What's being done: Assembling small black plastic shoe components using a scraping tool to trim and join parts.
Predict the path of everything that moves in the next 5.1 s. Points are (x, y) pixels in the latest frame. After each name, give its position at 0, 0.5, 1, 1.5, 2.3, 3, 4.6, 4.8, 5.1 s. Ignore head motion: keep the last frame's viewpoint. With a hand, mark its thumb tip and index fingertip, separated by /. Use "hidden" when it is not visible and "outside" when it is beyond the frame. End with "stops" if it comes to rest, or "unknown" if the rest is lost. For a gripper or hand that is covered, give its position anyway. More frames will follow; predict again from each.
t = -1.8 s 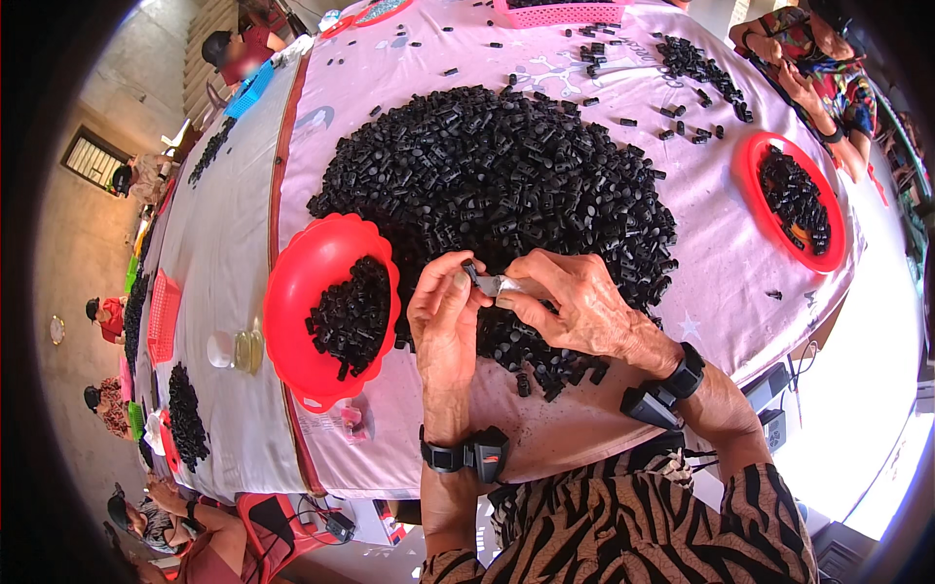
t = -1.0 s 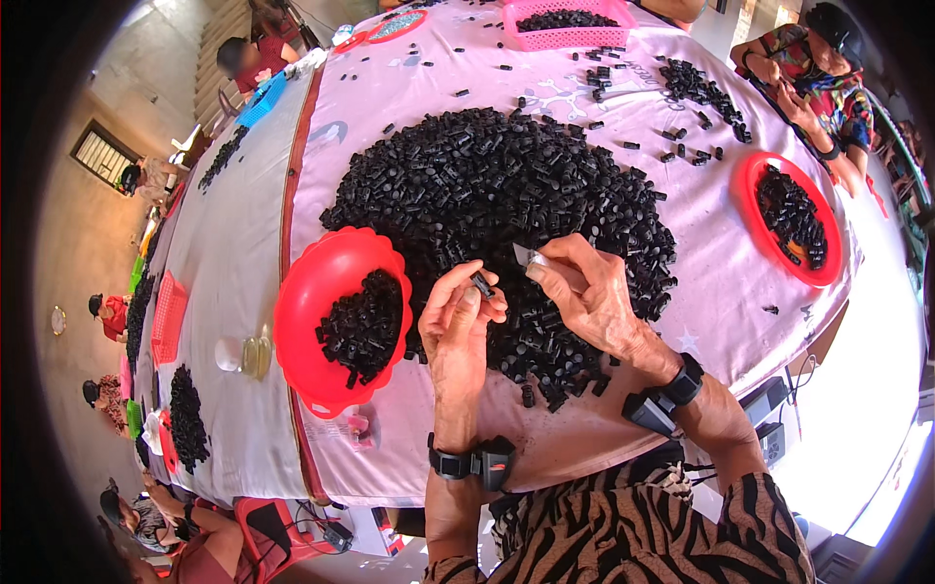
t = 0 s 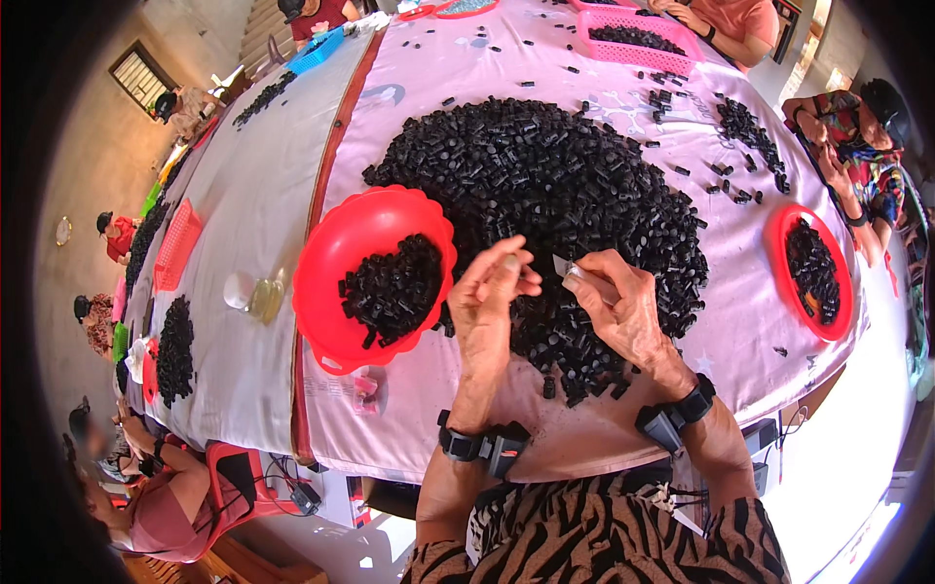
metal scraping blade with wrapped handle: (579, 273) (577, 274) (571, 276) (566, 278) (570, 276) (570, 277) (558, 289) stops
left hand: (510, 261)/(516, 244) (427, 260)/(425, 242) (504, 278)/(508, 254) (492, 290)/(498, 260) (527, 277)/(529, 246) (516, 270)/(523, 253) stops
right hand: (574, 282)/(584, 268) (573, 284)/(585, 268) (569, 287)/(582, 269) (565, 288)/(581, 278) (565, 287)/(580, 273) (569, 288)/(582, 276) (560, 301)/(573, 290) stops

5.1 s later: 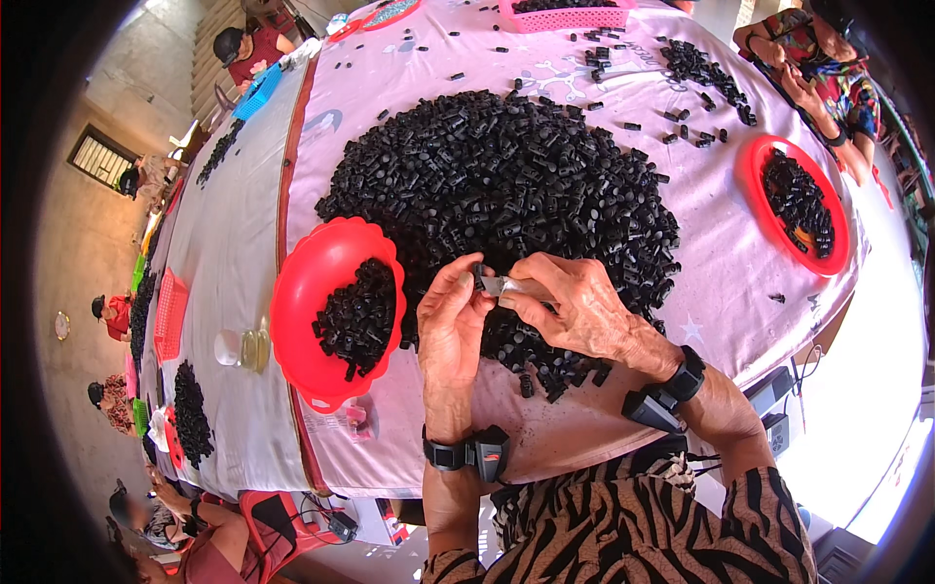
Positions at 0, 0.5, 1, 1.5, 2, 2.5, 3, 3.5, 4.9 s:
metal scraping blade with wrapped handle: (510, 288) (513, 283) (510, 288) (510, 290) (510, 289) (510, 290) (509, 290) (527, 258) (519, 271)
right hand: (516, 296)/(526, 282) (517, 295)/(528, 279) (515, 301)/(525, 285) (514, 302)/(526, 287) (512, 301)/(521, 280) (512, 301)/(521, 283) (512, 302)/(525, 287) (524, 274)/(534, 253) (517, 283)/(532, 268)

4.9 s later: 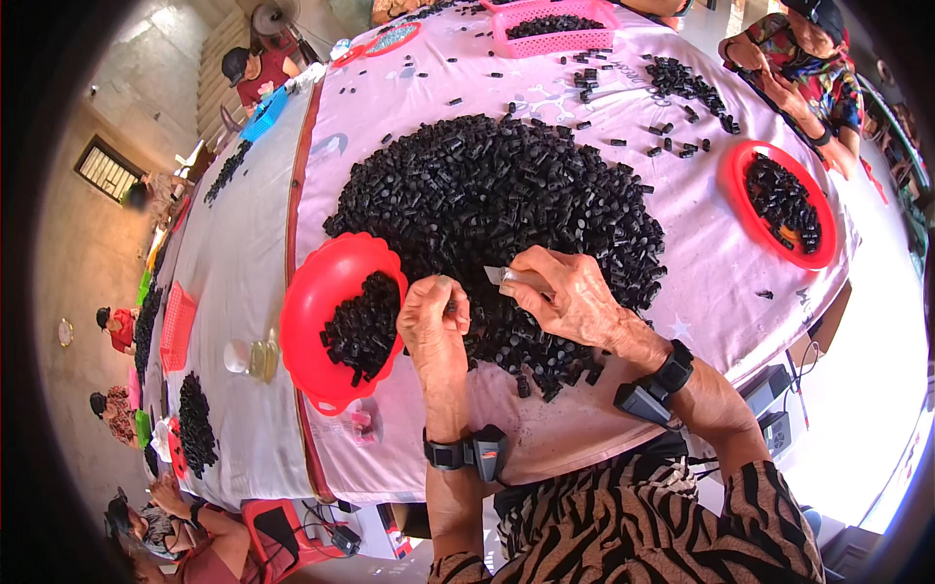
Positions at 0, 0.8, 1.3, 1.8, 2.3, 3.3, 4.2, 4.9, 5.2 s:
metal scraping blade with wrapped handle: (513, 277) (529, 249) (525, 251) (526, 252) (519, 268) (509, 294) stops
small black plastic piece: hidden hidden (480, 281) (481, 279) (501, 285) (475, 283) stops
left hand: (440, 282)/(443, 285) (490, 296)/(487, 276) (487, 293)/(487, 269) (471, 289)/(468, 272) (504, 296)/(495, 272) (458, 283)/(468, 264) stops
right hand: (511, 288)/(525, 275) (530, 261)/(541, 250) (525, 261)/(538, 250) (523, 265)/(533, 251) (515, 282)/(519, 271) (512, 306)/(514, 277) (513, 310)/(519, 284) (515, 308)/(519, 288) (507, 309)/(516, 288)

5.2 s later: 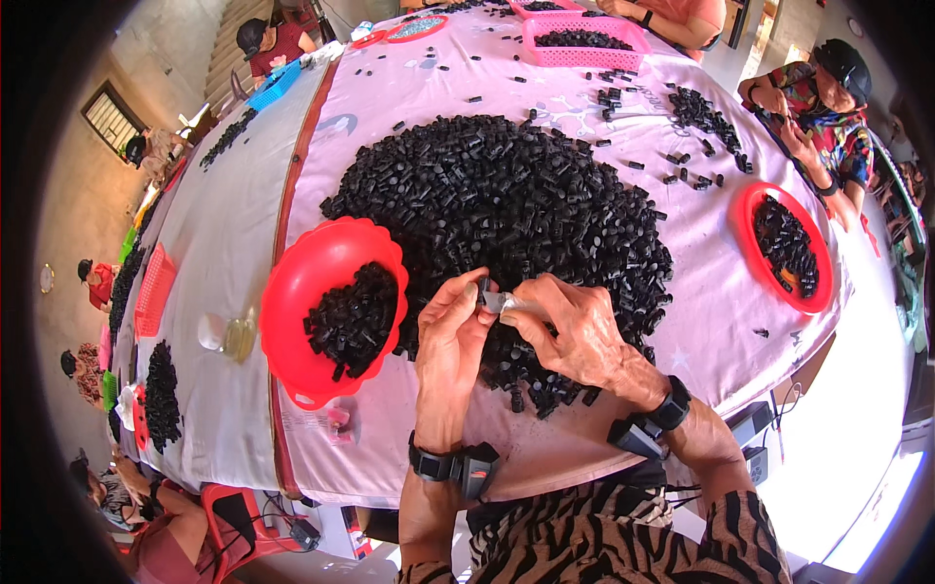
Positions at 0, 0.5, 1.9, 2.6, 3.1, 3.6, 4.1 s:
metal scraping blade with wrapped handle: (510, 304) (551, 248) (546, 265) (546, 271) (543, 273) (522, 296) (518, 300)
small black plastic piece: (482, 291) (481, 289) (513, 300) (513, 296) (509, 294) (483, 287) (482, 286)
left hand: (467, 288)/(478, 270) (464, 288)/(476, 271) (502, 302)/(506, 278) (499, 302)/(504, 274) (495, 302)/(501, 275) (469, 293)/(475, 268) (468, 292)/(473, 268)
right hand: (513, 319)/(526, 298) (552, 257)/(568, 247) (529, 279)/(531, 286) (520, 287)/(529, 293) (526, 288)/(525, 294) (521, 304)/(532, 286) (517, 313)/(529, 294)

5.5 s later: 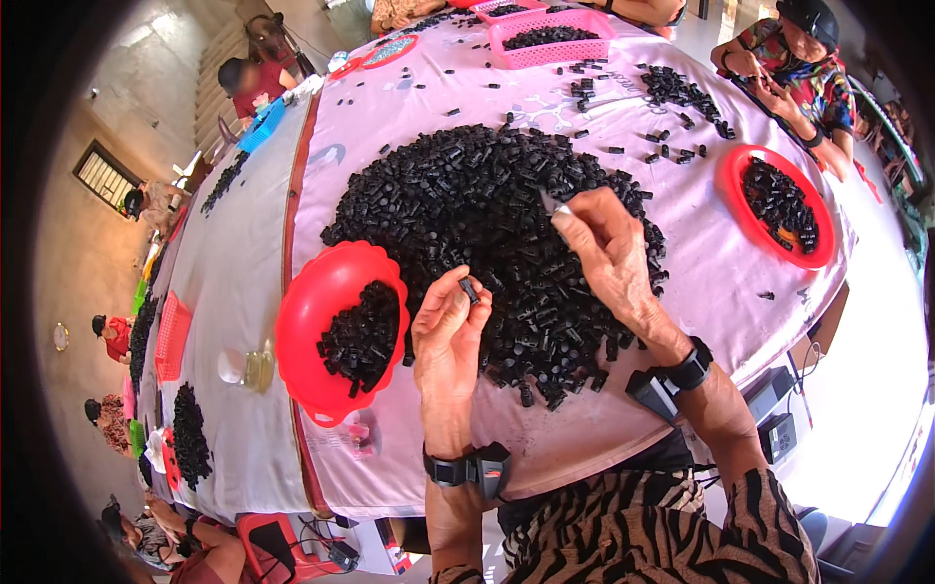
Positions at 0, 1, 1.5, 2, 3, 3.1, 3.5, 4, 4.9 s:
metal scraping blade with wrapped handle: (560, 210) (519, 276) (511, 297) stops
left hand: (461, 298)/(464, 273) (483, 297)/(472, 265) (474, 302)/(462, 280) (460, 299)/(461, 276) (466, 295)/(468, 274) (466, 294)/(469, 273) (468, 294)/(474, 272) (471, 292)/(481, 268) (457, 296)/(453, 274)
right hand: (556, 222)/(572, 219) (521, 284)/(530, 268) (512, 309)/(523, 289) (511, 312)/(521, 289) (512, 315)/(522, 287) (512, 315)/(522, 287) (514, 313)/(525, 288) stops

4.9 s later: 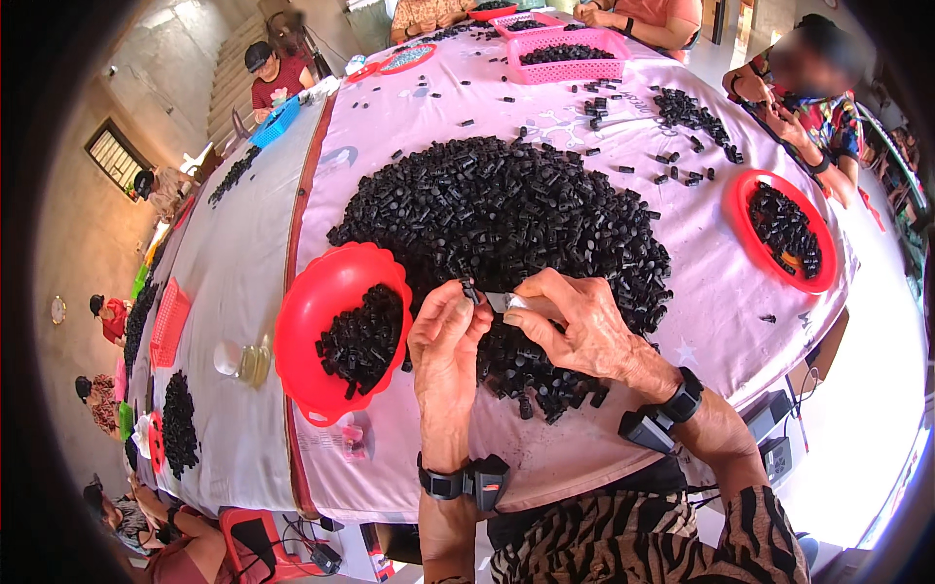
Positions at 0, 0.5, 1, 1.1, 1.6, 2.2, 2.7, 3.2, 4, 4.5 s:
metal scraping blade with wrapped handle: (514, 304) (514, 307) (511, 308) (514, 294) (512, 308) (510, 308) (509, 308) (542, 256) (522, 289) (515, 300)
small black plastic piece: (470, 291) (481, 294) (480, 295) (485, 299) (474, 294) (476, 293) (473, 295) (482, 319) (483, 310) (486, 313)
left hand: (462, 304)/(459, 282) (469, 304)/(475, 287) (470, 307)/(475, 290) (476, 310)/(480, 294) (468, 307)/(464, 288) (473, 308)/(469, 289) (472, 309)/(469, 290) (468, 335)/(484, 306) (471, 299)/(478, 290) (470, 297)/(480, 298)
right hand: (517, 318)/(532, 300) (518, 319)/(530, 304) (514, 321)/(526, 309) (520, 306)/(534, 294) (512, 322)/(526, 307) (511, 325)/(526, 309) (507, 324)/(523, 302) (542, 273)/(556, 258) (520, 302)/(536, 281) (516, 311)/(530, 292)

